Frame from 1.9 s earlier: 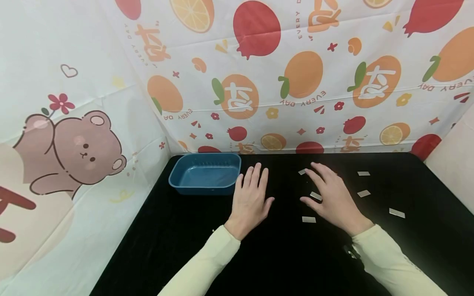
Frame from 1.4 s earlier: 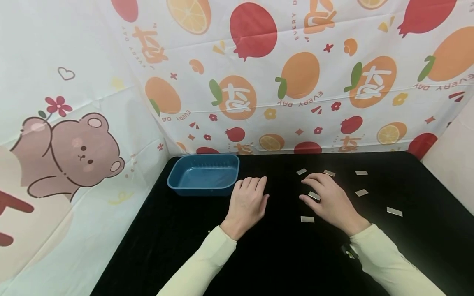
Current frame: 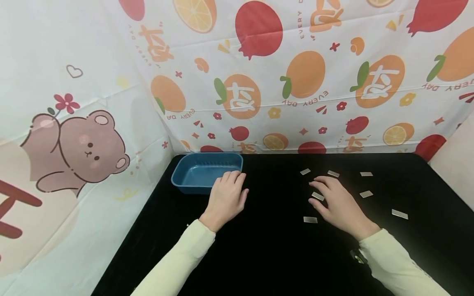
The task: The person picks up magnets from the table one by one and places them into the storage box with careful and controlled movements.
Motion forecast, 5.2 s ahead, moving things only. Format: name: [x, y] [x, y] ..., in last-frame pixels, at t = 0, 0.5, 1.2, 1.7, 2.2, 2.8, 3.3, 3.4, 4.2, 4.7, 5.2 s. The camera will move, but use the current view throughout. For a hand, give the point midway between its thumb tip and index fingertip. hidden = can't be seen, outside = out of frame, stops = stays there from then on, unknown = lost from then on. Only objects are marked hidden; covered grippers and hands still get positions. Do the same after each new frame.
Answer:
left hand: [235, 182] [224, 180] [220, 179] [202, 174] [191, 173] [184, 173] [179, 172] [177, 172] [162, 170] [164, 172] [165, 174]
right hand: [300, 193] [298, 194] [300, 195] [299, 196] [287, 196] [264, 191] [251, 184] [247, 184] [237, 184] stops

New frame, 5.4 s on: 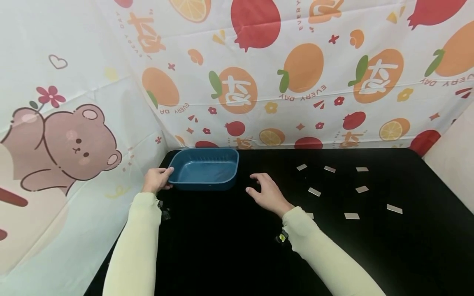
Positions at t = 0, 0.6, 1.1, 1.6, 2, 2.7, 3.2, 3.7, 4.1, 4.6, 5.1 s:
blue plastic storage box: [204, 169] [209, 164] [221, 168] [231, 171] [242, 172] [259, 175] [264, 177] stops
left hand: [159, 171] [163, 166] [174, 169] [183, 173] [192, 175] [210, 176] [217, 179] [214, 176] stops
right hand: [236, 183] [244, 181] [255, 181] [270, 180] [284, 178] [299, 178] [304, 180] stops

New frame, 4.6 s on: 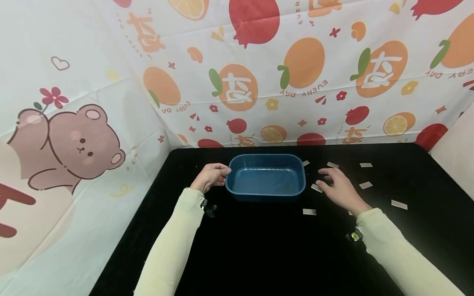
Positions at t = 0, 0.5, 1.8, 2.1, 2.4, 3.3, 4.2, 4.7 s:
right hand: [308, 177] [307, 177] [304, 159] [301, 156] [299, 159] [294, 161] [295, 164] [296, 165]

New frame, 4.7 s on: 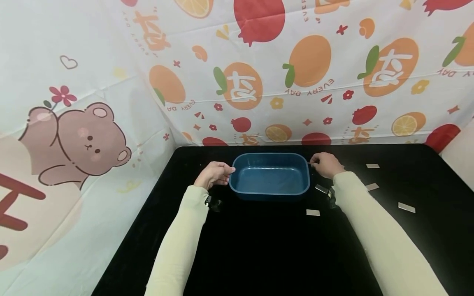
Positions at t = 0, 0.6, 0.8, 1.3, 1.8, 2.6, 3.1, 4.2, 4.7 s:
small rectangular silver magnet: [310, 164] [322, 163] [321, 164] [324, 165] [322, 165] [311, 156] [300, 155] [276, 159] [278, 163]
right hand: [301, 165] [312, 165] [312, 166] [316, 166] [313, 166] [301, 157] [290, 156] [267, 161] [268, 164]

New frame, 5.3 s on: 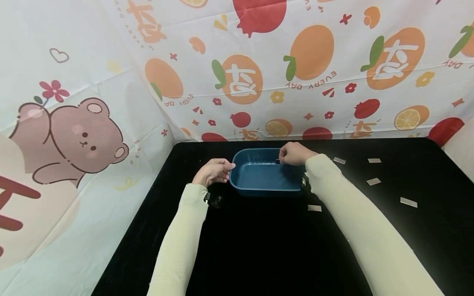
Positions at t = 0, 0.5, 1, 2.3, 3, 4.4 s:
small rectangular silver magnet: [278, 161] [279, 164] [279, 165] [280, 176] stops
right hand: [269, 162] [270, 164] [269, 165] [282, 145] [302, 146] [307, 157]

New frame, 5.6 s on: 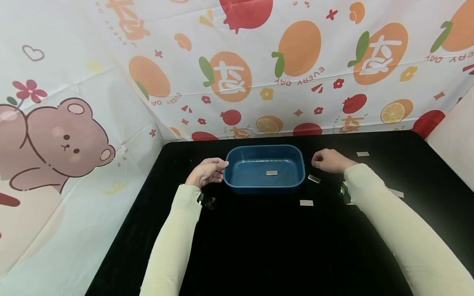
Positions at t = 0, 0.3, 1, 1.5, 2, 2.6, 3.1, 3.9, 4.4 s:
small rectangular silver magnet: [314, 178] [314, 178] [314, 178] [313, 179] [312, 177] [312, 178] [313, 178] [311, 170] [312, 166]
right hand: [301, 164] [300, 167] [303, 177] [302, 180] [301, 179] [302, 180] [304, 182] [302, 173] [303, 168]

